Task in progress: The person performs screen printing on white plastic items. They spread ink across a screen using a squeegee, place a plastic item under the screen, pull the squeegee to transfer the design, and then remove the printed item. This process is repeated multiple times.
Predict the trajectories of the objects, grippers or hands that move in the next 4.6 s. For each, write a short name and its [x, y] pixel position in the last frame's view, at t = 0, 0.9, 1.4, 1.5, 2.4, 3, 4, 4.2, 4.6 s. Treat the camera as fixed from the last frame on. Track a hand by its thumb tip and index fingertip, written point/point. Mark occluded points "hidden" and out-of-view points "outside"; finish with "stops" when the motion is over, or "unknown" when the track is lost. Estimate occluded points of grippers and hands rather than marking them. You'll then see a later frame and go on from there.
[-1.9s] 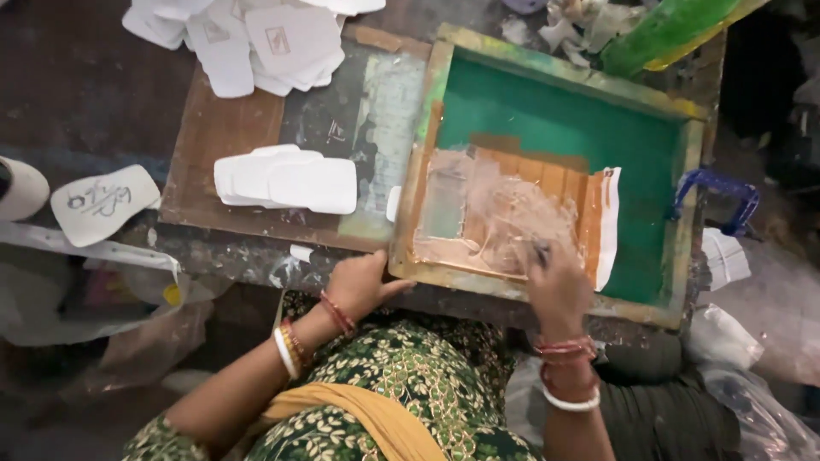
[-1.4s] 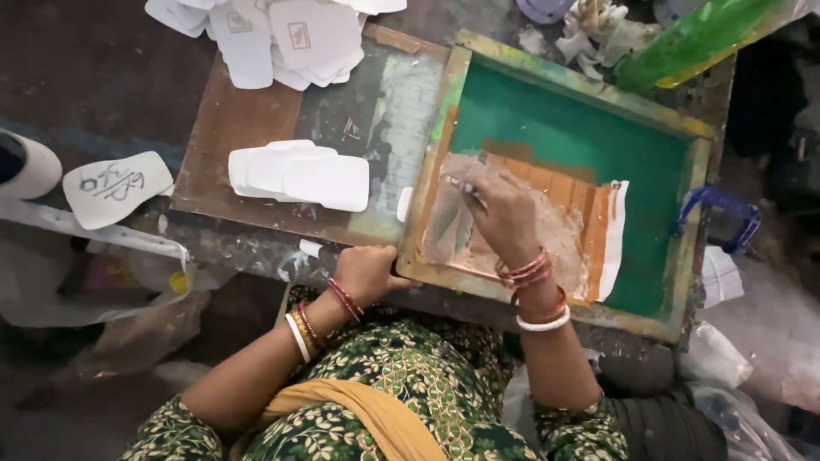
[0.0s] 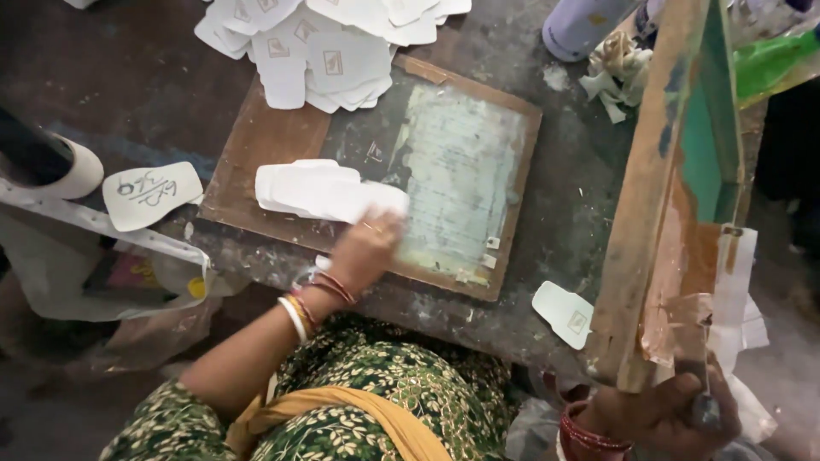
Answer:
wooden screen printing frame with green mesh: [679, 192] [650, 207] [575, 228] [577, 224] [647, 192] [656, 190] [687, 209] [693, 207] [684, 202]
small squeegee: [694, 359] [642, 354] [477, 218] [476, 218] [652, 347] [684, 354] [714, 362] [721, 367] [709, 356]
white plastic piece: [369, 204] [435, 237] [435, 237] [435, 237] [452, 252] [328, 33] stops
white plastic piece: hidden hidden hidden hidden hidden hidden [444, 207] [449, 227] [446, 237]
left hand: [389, 244]/[401, 225] [465, 307]/[478, 299] [425, 312]/[398, 296] [424, 310]/[400, 294] [430, 228]/[428, 220] [322, 163]/[310, 146] [459, 251]/[471, 235] [464, 268]/[475, 257] [464, 281]/[474, 276]
right hand: [696, 379]/[712, 378] [646, 350]/[657, 346] [482, 230]/[484, 224] [478, 244]/[474, 229] [646, 356]/[661, 350] [687, 373]/[701, 370] [718, 387]/[734, 385] [725, 394]/[748, 391] [715, 384]/[730, 380]

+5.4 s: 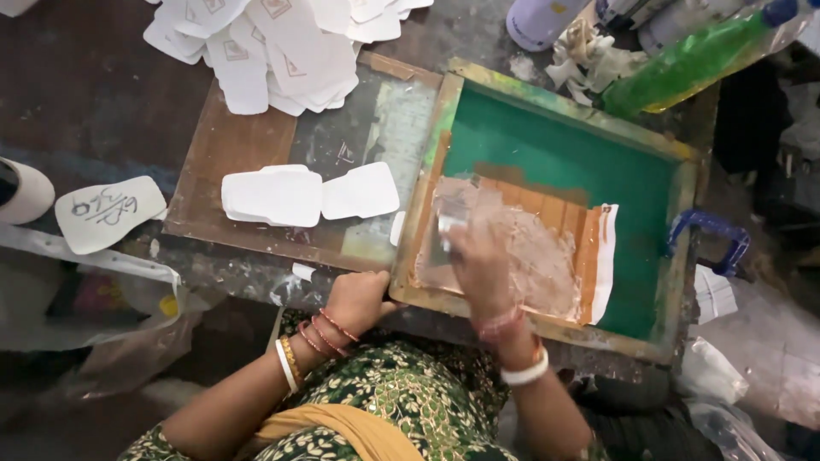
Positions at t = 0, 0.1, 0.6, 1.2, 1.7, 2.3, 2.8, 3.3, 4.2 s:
wooden screen printing frame with green mesh: [548, 210] [546, 206] [620, 178] [667, 191] [652, 204] [601, 193] [578, 200] [567, 214] [566, 231]
small squeegee: [450, 228] [443, 264] [619, 332] [691, 356] [673, 357] [558, 329] [506, 284] [478, 285] [450, 288]
white plastic piece: [397, 228] [397, 228] [436, 240] [319, 45] stops
white plastic piece: [360, 192] [360, 192] [360, 192] [360, 195] [425, 230] [419, 242] stops
left hand: [400, 307]/[380, 293] [400, 306]/[378, 291] [438, 262]/[441, 241] [367, 190]/[365, 175] [438, 266]/[450, 256] [430, 309]/[441, 303] [445, 335]/[430, 308] [430, 330]/[430, 300] [418, 324]/[405, 297]
right hand: [450, 248]/[444, 233] [444, 284]/[436, 268] [599, 332]/[609, 327] [698, 382]/[724, 377] [683, 384]/[706, 380] [561, 324]/[569, 315] [504, 304]/[514, 296] [483, 304]/[488, 295] [454, 308]/[458, 294]

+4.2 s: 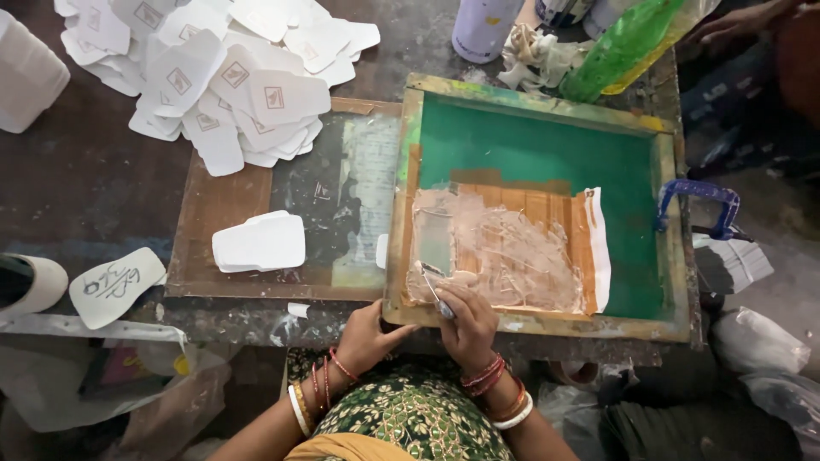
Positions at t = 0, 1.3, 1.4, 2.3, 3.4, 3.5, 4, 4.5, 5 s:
wooden screen printing frame with green mesh: [536, 209] [545, 216] [539, 207] [548, 213] stops

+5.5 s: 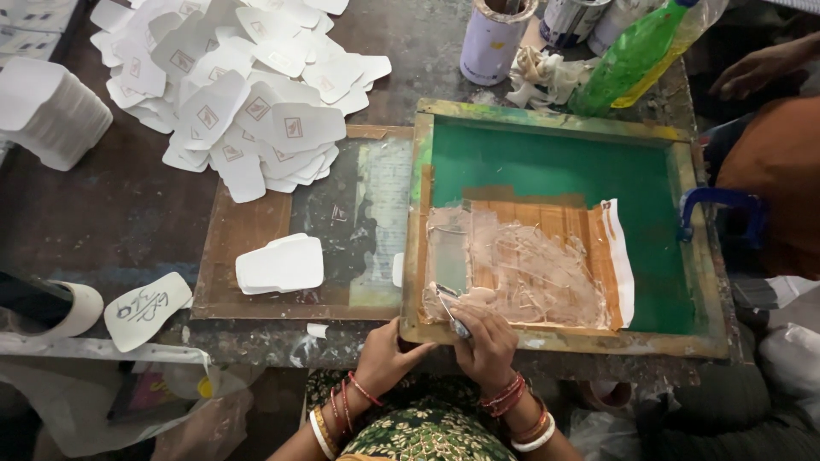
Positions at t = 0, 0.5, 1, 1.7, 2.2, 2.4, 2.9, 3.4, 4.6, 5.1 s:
wooden screen printing frame with green mesh: [561, 230] [562, 233] [565, 232] [566, 233] [555, 227] [548, 224] [540, 223] [531, 221] hidden [629, 194]
small squeegee: [448, 306] [447, 307] [448, 306] [448, 308] [497, 301] [518, 289] [443, 251] [448, 308] hidden [698, 334]
white plastic piece: hidden hidden hidden hidden hidden hidden [286, 269] [286, 269] [279, 275] [422, 261]
left hand: [433, 345]/[417, 325] [432, 345]/[418, 326] [431, 344]/[417, 324] [431, 345]/[418, 325] [431, 344]/[419, 322] [434, 345]/[418, 327] [427, 347]/[397, 341] [419, 347]/[405, 336] [320, 279]/[318, 276] [447, 295]/[457, 282]
right hand: [456, 325]/[456, 309] [454, 326]/[456, 309] [452, 324]/[455, 309] [453, 327]/[456, 309] [497, 307]/[502, 298] [512, 292]/[521, 280] [448, 257]/[452, 252] [459, 330]/[452, 314] unknown

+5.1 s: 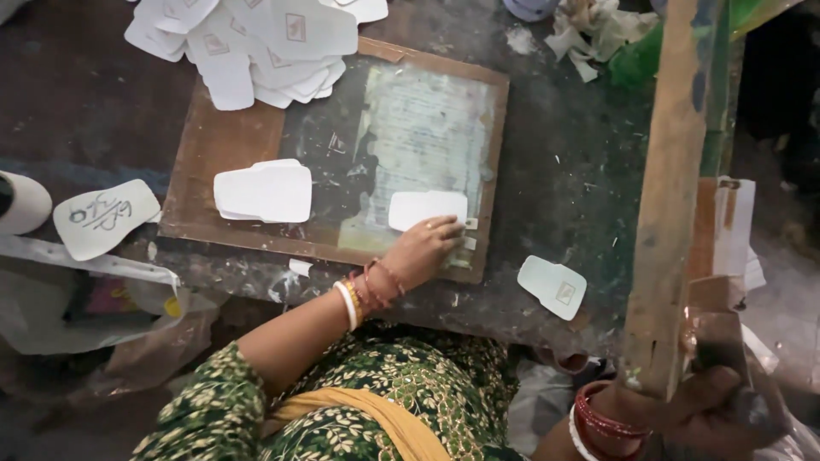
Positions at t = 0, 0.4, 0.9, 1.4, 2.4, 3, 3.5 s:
wooden screen printing frame with green mesh: [692, 192] [672, 182] [555, 201] [551, 193] [661, 167] [656, 177] [658, 172]
small squeegee: [720, 348] [696, 333] [474, 228] [445, 276] [696, 336] [692, 329] [679, 321]
white plastic piece: [428, 211] [427, 222] [308, 33] stops
white plastic piece: [268, 193] [268, 193] [268, 193] [268, 193] [268, 198] [420, 205] [427, 218]
left hand: [447, 251]/[460, 240] [446, 264]/[458, 254] [414, 301]/[386, 286] [408, 299]/[387, 283] [305, 217]/[297, 195] [441, 242]/[452, 231] [446, 259]/[459, 248]
right hand: [729, 372]/[750, 366] [703, 350]/[720, 345] [465, 235]/[473, 233] [451, 297]/[447, 277] [697, 366]/[708, 348] [698, 348]/[714, 347] [687, 345]/[702, 340]

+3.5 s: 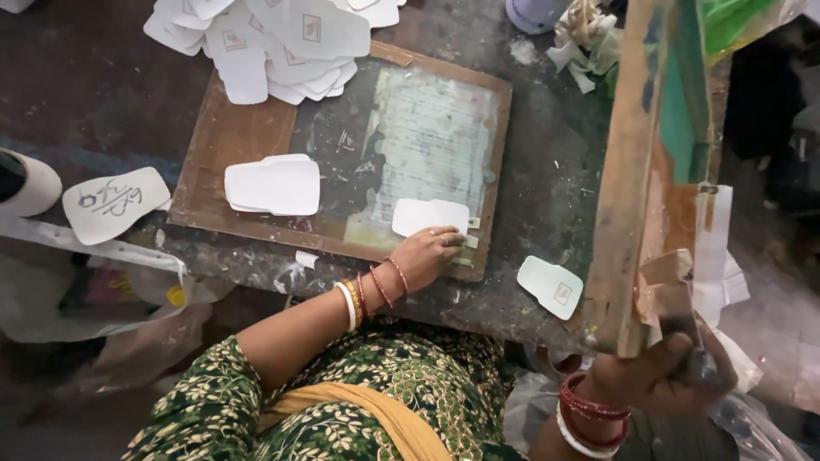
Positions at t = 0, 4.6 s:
wooden screen printing frame with green mesh: [656, 173] [578, 219]
small squeegee: [676, 318] [472, 274]
left hand: [447, 260]/[460, 250] [428, 284]/[416, 274]
right hand: [685, 340]/[699, 336] [466, 286]/[469, 273]

